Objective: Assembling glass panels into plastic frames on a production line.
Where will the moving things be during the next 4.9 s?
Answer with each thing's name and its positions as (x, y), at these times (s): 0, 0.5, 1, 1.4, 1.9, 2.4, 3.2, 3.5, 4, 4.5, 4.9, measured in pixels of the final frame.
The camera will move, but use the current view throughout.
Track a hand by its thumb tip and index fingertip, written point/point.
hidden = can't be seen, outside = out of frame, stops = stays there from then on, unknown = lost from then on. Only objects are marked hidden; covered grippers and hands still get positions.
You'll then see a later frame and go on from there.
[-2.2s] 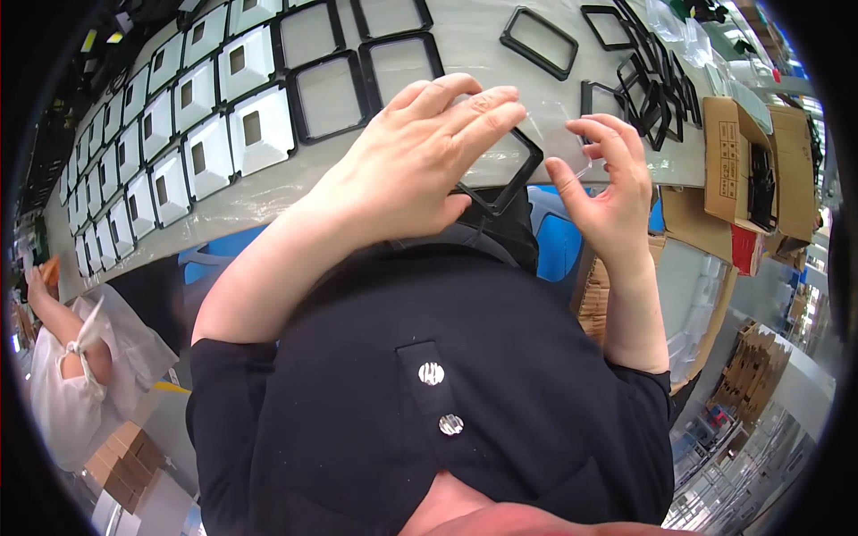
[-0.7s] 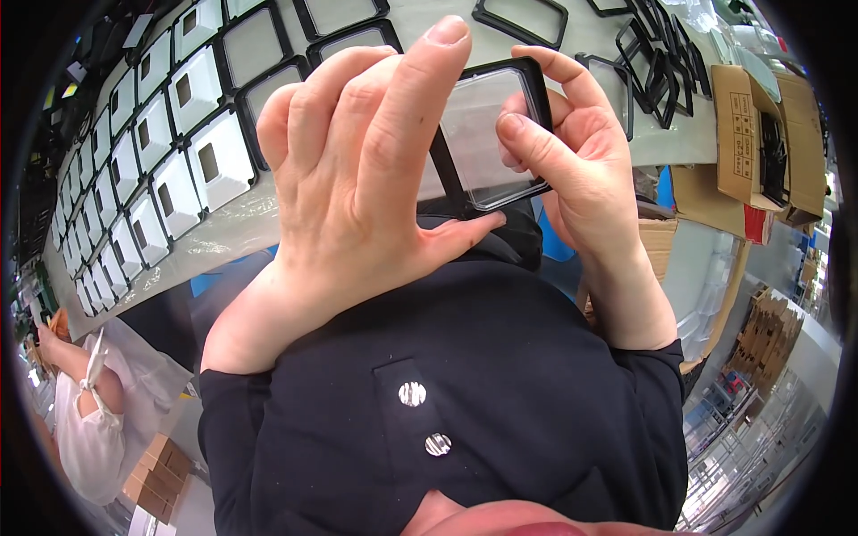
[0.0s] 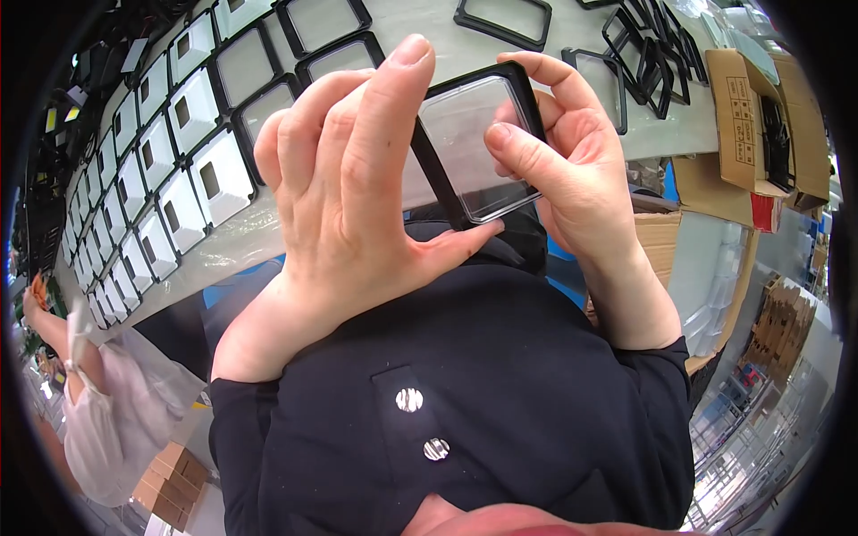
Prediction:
black plastic frame: (480, 145) (484, 139) (482, 141) (483, 130) (481, 127) (477, 117) (508, 189) (471, 174) outside outside outside
clear glass panel: (480, 146) (484, 141) (482, 141) (483, 130) (481, 127) (477, 117) (508, 189) (471, 174) outside outside outside
black plastic frame: (503, 19) (503, 19) (503, 19) (503, 19) (503, 19) (503, 19) (503, 19) (503, 19) (505, 6) (610, 14) (485, 55)
left hand: (457, 204)/(411, 33) (456, 202)/(411, 33) (460, 205)/(410, 37) (480, 186)/(466, 47) (473, 183)/(463, 105) (474, 158)/(461, 104) (450, 256)/(445, 86) (433, 257)/(417, 111) (373, 46)/outside (401, 32)/outside (483, 128)/(502, 35)
right hand: (491, 132)/(500, 60) (497, 132)/(504, 59) (494, 133)/(501, 60) (495, 152)/(514, 76) (470, 194)/(485, 126) (494, 122)/(493, 84) (488, 185)/(486, 34) (443, 176)/(459, 26) (521, 38)/(528, 30) (647, 60)/(622, 42) (570, 42)/(517, 41)

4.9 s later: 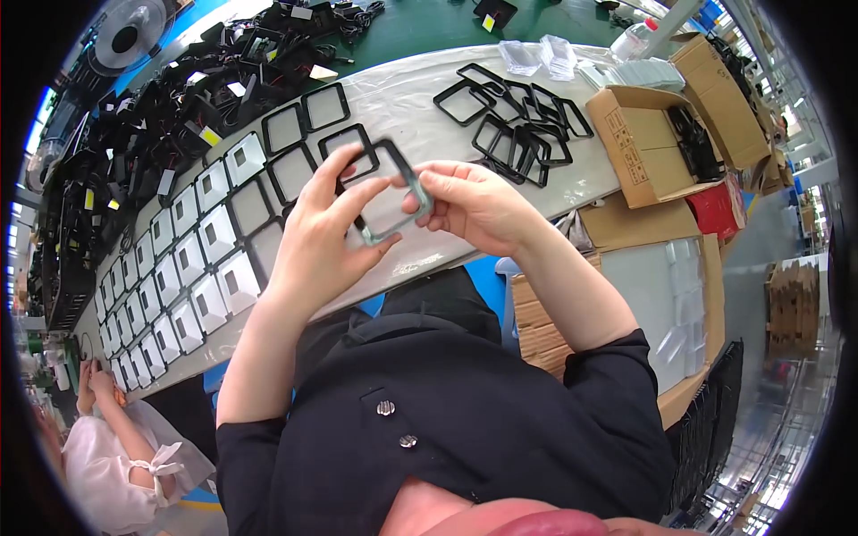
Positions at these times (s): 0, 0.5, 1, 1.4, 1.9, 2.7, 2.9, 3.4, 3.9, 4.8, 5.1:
black plastic frame: (383, 192) (396, 236) (364, 243) (346, 280) (373, 267) (332, 257) (337, 253) (329, 243) (326, 245) (388, 236) (384, 247)
clear glass panel: hidden hidden (522, 56) (459, 150) (320, 311) (300, 248) (304, 248) (302, 244) (308, 244) (382, 235) (377, 251)
left hand: (389, 238)/(384, 179) (383, 214)/(408, 181) (386, 255)/(409, 235) (346, 283)/(349, 225) (386, 322)/(335, 236) (384, 275)/(316, 198) (388, 279)/(323, 199) (386, 288)/(304, 204) (387, 293)/(296, 206) (393, 283)/(386, 226) (395, 273)/(385, 227)
right hand: (427, 167)/(402, 176) (516, 63)/(527, 61) (536, 56)/(537, 55) (499, 122)/(483, 131) (411, 210)/(388, 227) (381, 239)/(385, 232) (375, 245)/(378, 225) (362, 220)/(356, 188) (360, 236)/(360, 188) (410, 279)/(401, 239) (411, 277)/(399, 233)

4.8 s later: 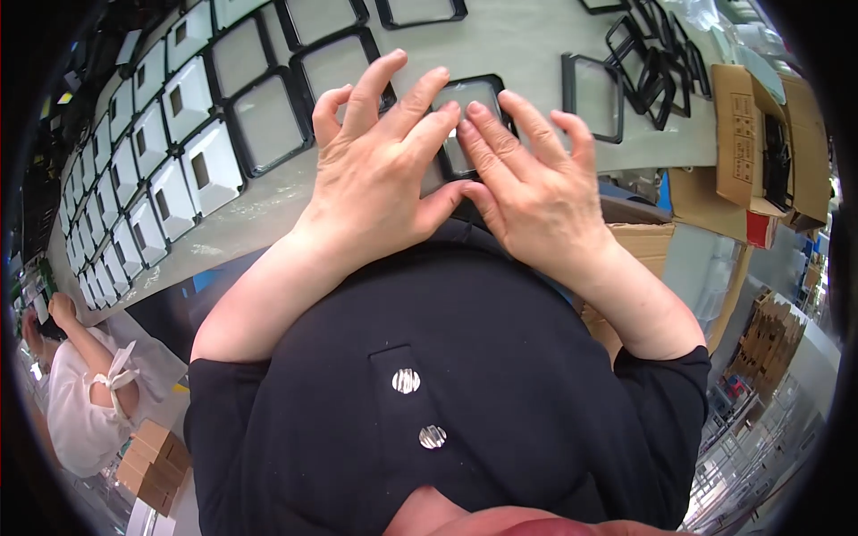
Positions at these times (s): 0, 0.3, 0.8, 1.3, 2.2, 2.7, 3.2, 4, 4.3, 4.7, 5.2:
black plastic frame: (472, 127) (467, 146) (453, 143) (467, 117) outside stops
clear glass panel: (472, 127) (467, 146) (453, 143) (467, 117) outside stops
black plastic frame: (593, 96) (593, 96) (593, 96) (593, 96) (593, 96) (593, 96) (593, 96) (466, 101) (444, 124) (423, 129) (428, 134)
clear glass panel: hidden hidden hidden hidden hidden outside (651, 86) (551, 111) (417, 144) (405, 135) (408, 136)
left hand: (441, 185)/(454, 106) (447, 172)/(451, 107) (456, 185)/(424, 57) (453, 189)/(423, 68) (398, 166)/(388, 83) (413, 164)/(433, 103) (505, 165)/(506, 114) (492, 154)/(443, 9) (473, 197)/(404, 16) (462, 205)/(347, 11) (464, 209)/(347, 17)
right hand: (468, 187)/(472, 129) (470, 183)/(471, 121) (467, 185)/(462, 110) (460, 198)/(451, 119) outside outside (652, 71)/(646, 57) (531, 65)/(533, 41) (484, 66)/(494, 6) (461, 116)/(432, 53) (445, 110)/(439, 41)

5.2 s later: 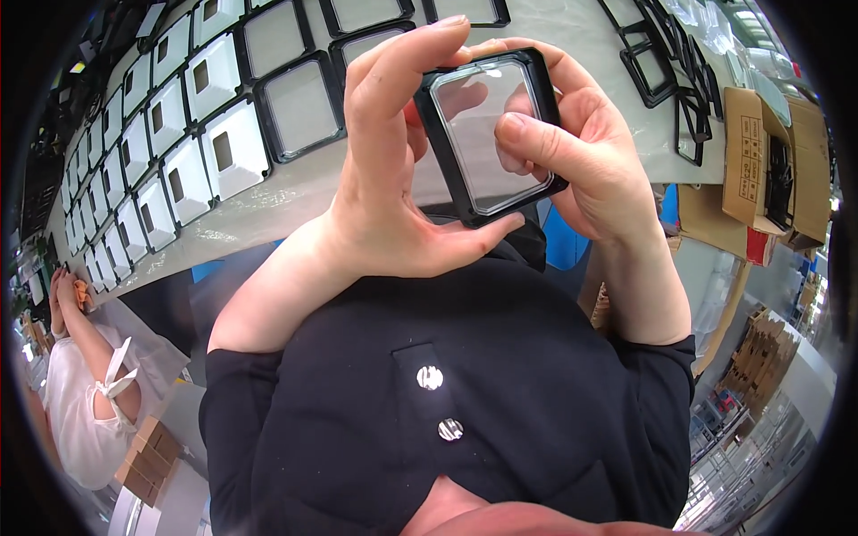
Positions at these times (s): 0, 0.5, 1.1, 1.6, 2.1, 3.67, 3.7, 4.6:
black plastic frame: (492, 137) (515, 130) (511, 120) (478, 73) (476, 60) stops
clear glass panel: (492, 137) (522, 131) (513, 118) (479, 74) (476, 60) stops
black plastic frame: hidden hidden hidden outside outside outside outside (609, 121)
clear glass panel: hidden hidden hidden hidden hidden outside outside (584, 103)
left hand: (502, 213)/(428, 6) (501, 178)/(508, 42) (480, 180)/(489, 70) (453, 155)/(441, 80) (438, 159)/(445, 94) (415, 148)/(430, 121) (415, 147)/(430, 119) (565, 151)/(579, 42)
right hand: (504, 114)/(491, 45) (510, 123)/(534, 60) (488, 199)/(501, 122) (471, 142)/(477, 70) (475, 11)/outside outside outside (593, 129)/(604, 96)

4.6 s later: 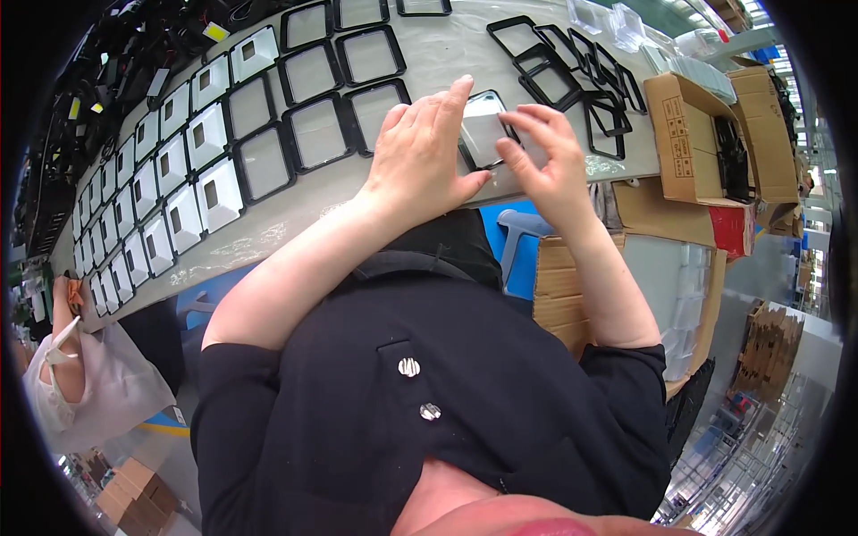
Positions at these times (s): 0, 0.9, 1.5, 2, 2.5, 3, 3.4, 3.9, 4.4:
black plastic frame: (485, 131) (418, 148) (433, 173) (443, 178) stops
clear glass panel: (484, 127) (426, 150) (435, 173) (441, 175) (438, 174) (439, 178) stops
left hand: (479, 172)/(464, 78) (427, 222)/(374, 78) (432, 216)/(424, 114) (432, 232)/(439, 181) (421, 232)/(442, 181) (424, 231)/(429, 145) (427, 232)/(428, 143) (420, 233)/(432, 176) (422, 230)/(430, 171)
right hand: (495, 146)/(505, 118) (443, 152)/(448, 94) (469, 210)/(470, 159) (464, 225)/(469, 176) (473, 209)/(467, 156) (470, 234)/(458, 147) (450, 257)/(451, 196) (469, 228)/(464, 177) (474, 212)/(471, 157)

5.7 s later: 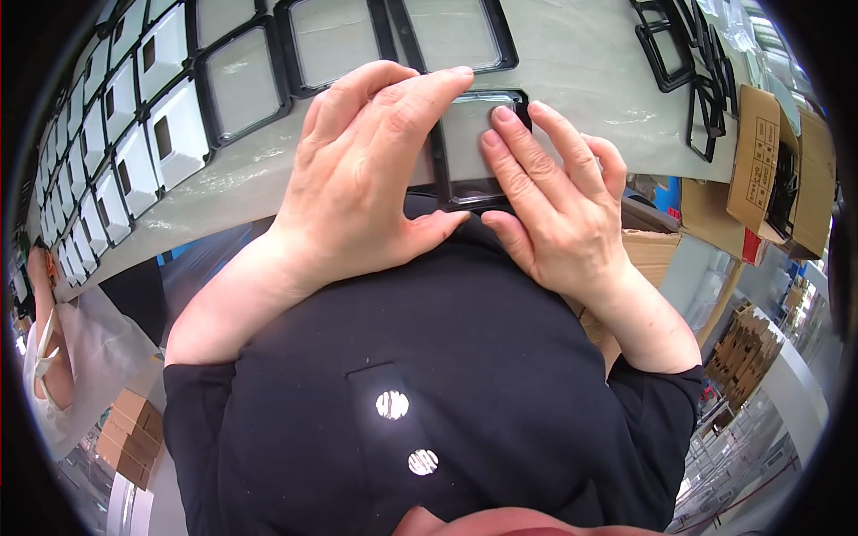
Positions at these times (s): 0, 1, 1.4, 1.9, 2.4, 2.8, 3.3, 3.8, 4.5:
black plastic frame: (483, 149) (501, 164) outside outside outside outside outside hidden hidden
clear glass panel: (483, 149) (501, 164) outside outside outside outside outside hidden hidden
black plastic frame: (666, 56) (666, 56) (666, 56) (666, 56) (666, 56) (660, 54) (665, 25) hidden hidden
clear glass panel: hidden hidden hidden outside outside outside outside outside (595, 46)
left hand: (431, 197)/(470, 78) (453, 210)/(472, 135) (516, 11)/outside outside outside (643, 63)/(637, 25) (645, 10)/(643, 3) unknown
right hand: (487, 207)/(494, 137) (597, 140)/(599, 89) (666, 25)/(652, 4) (686, 223)/(702, 194) (710, 11)/(710, 8) outside outside outside (718, 7)/outside

